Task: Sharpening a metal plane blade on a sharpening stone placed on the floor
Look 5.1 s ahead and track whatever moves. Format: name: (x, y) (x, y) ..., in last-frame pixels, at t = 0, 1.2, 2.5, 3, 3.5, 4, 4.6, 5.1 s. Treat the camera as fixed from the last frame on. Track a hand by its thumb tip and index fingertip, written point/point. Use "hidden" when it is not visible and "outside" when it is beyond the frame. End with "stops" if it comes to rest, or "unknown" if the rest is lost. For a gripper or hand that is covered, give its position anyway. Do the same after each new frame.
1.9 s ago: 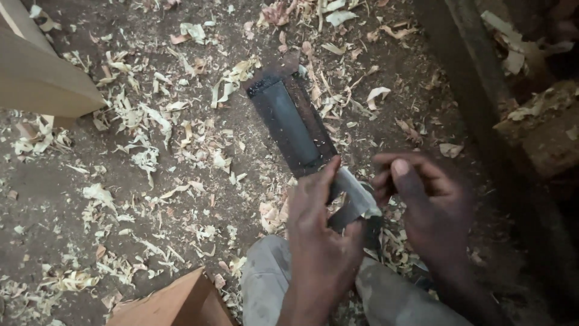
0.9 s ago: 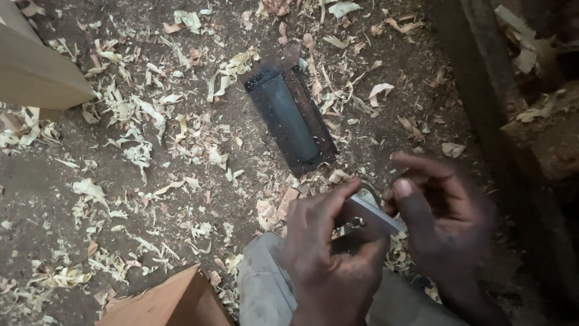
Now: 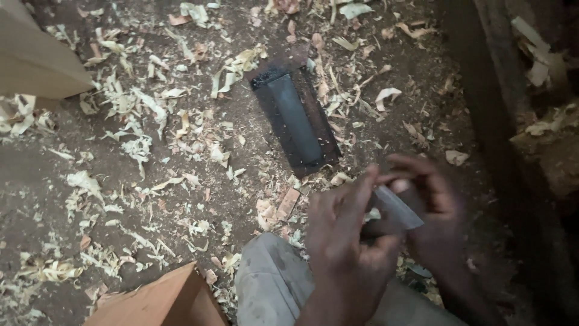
slotted metal plane blade: (389, 216) (288, 116) (310, 173) (294, 107) (315, 173) (290, 108) (312, 155) (309, 165)
left hand: (387, 213)/(373, 168) (308, 163)/(286, 111) (324, 208)/(310, 171) (302, 154)/(295, 113) (335, 213)/(328, 199) (304, 154)/(295, 112) (326, 200)/(312, 160) (323, 211)/(312, 169)
right hand: (399, 184)/(393, 162) (297, 120)/(293, 101) (322, 188)/(315, 165) (309, 138)/(303, 118) (327, 193)/(318, 168) (323, 175)/(316, 153) (329, 171)/(321, 150) (322, 182)/(315, 160)

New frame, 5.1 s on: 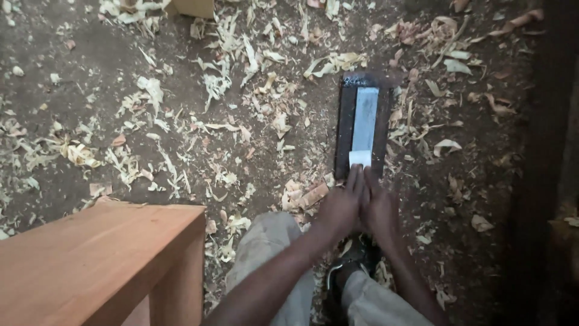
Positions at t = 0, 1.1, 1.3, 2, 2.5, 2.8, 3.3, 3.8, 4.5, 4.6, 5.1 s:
slotted metal plane blade: (360, 168) (390, 153) (389, 153) (390, 131) (388, 120) (390, 126) (388, 139) (400, 122) (397, 132) (401, 141) (379, 208)
left hand: (355, 211)/(364, 171) (385, 209)/(400, 176) (386, 208)/(391, 172) (398, 181)/(390, 150) (395, 168)/(387, 135) (395, 170)/(389, 142) (410, 185)/(395, 155) (411, 169)/(402, 138) (407, 177)/(400, 148) (409, 189)/(406, 156) (404, 214)/(400, 213)
right hand: (363, 187)/(364, 167) (390, 169)/(389, 146) (384, 158)/(378, 148) (382, 136)/(375, 135) (377, 128)/(374, 118) (383, 135)/(380, 128) (381, 144)/(376, 142) (373, 127)/(372, 123) (384, 139)/(390, 132) (385, 145)/(396, 139) (383, 236)/(385, 214)

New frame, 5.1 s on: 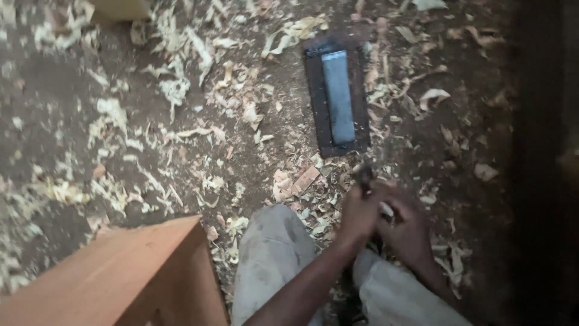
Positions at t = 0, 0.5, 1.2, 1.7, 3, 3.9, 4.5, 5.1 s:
slotted metal plane blade: (369, 186) (386, 217) (414, 236) (414, 245) (460, 241) (430, 225) (435, 224) (422, 210)
handful of wood shavings: hidden (471, 259) (454, 253) (440, 242) (497, 231) (458, 207) (519, 197) (505, 211)
left hand: (394, 188)/(392, 187) (403, 236)/(396, 223) (404, 246)/(411, 226) (411, 247)/(416, 238) (466, 230)/(456, 237) (433, 241)/(432, 246) (463, 214)/(458, 219) (442, 229)/(438, 215)
right hand: (380, 214)/(378, 190) (424, 275)/(461, 255) (463, 261)/(456, 248) (454, 224)/(438, 233) (536, 210)/(496, 225) (456, 183)/(457, 209) (522, 166)/(491, 190) (513, 177)/(498, 165)

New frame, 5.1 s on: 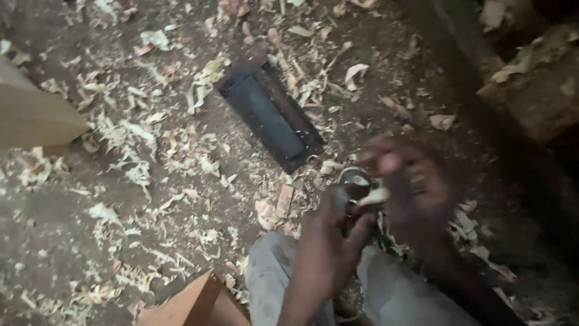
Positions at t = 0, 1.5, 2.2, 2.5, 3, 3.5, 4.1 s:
slotted metal plane blade: (342, 210) (317, 237) (323, 226) (327, 225) (316, 234) (326, 226) (317, 216)
handful of wood shavings: (403, 187) (407, 215) (390, 226) (387, 215) (400, 214) (392, 213) (431, 178)
left hand: (365, 222)/(360, 208) (349, 226)/(316, 200) (315, 201)/(307, 197) (325, 201)/(307, 196) (313, 205)/(298, 197) (312, 207)/(315, 196) (310, 201)/(299, 183)
right hand: (386, 155)/(378, 144) (378, 187)/(362, 184) (352, 209)/(346, 228) (344, 219)/(350, 225) (361, 203)/(357, 206) (349, 207)/(348, 190) (401, 162)/(394, 154)

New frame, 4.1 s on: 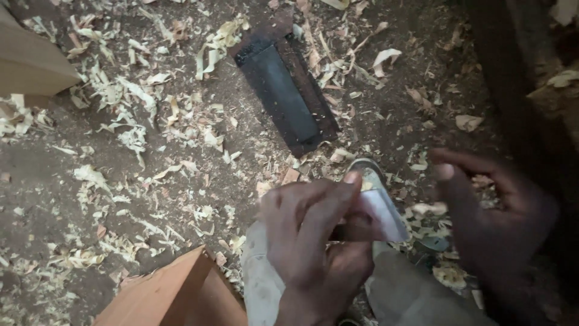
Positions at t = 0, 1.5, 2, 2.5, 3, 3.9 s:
slotted metal plane blade: (369, 219) (348, 205) (321, 205) (297, 195) (271, 195) (269, 191)
small plastic oil bottle: (433, 245) hidden hidden (455, 203) (292, 146) (283, 140)
left hand: (358, 200)/(356, 180) (374, 200)/(370, 188) (334, 185)/(356, 195) (308, 185)/(312, 181) (279, 189)/(278, 182) (272, 186)/(275, 180)
right hand: (447, 167)/(439, 157) (493, 271)/(509, 252) unknown

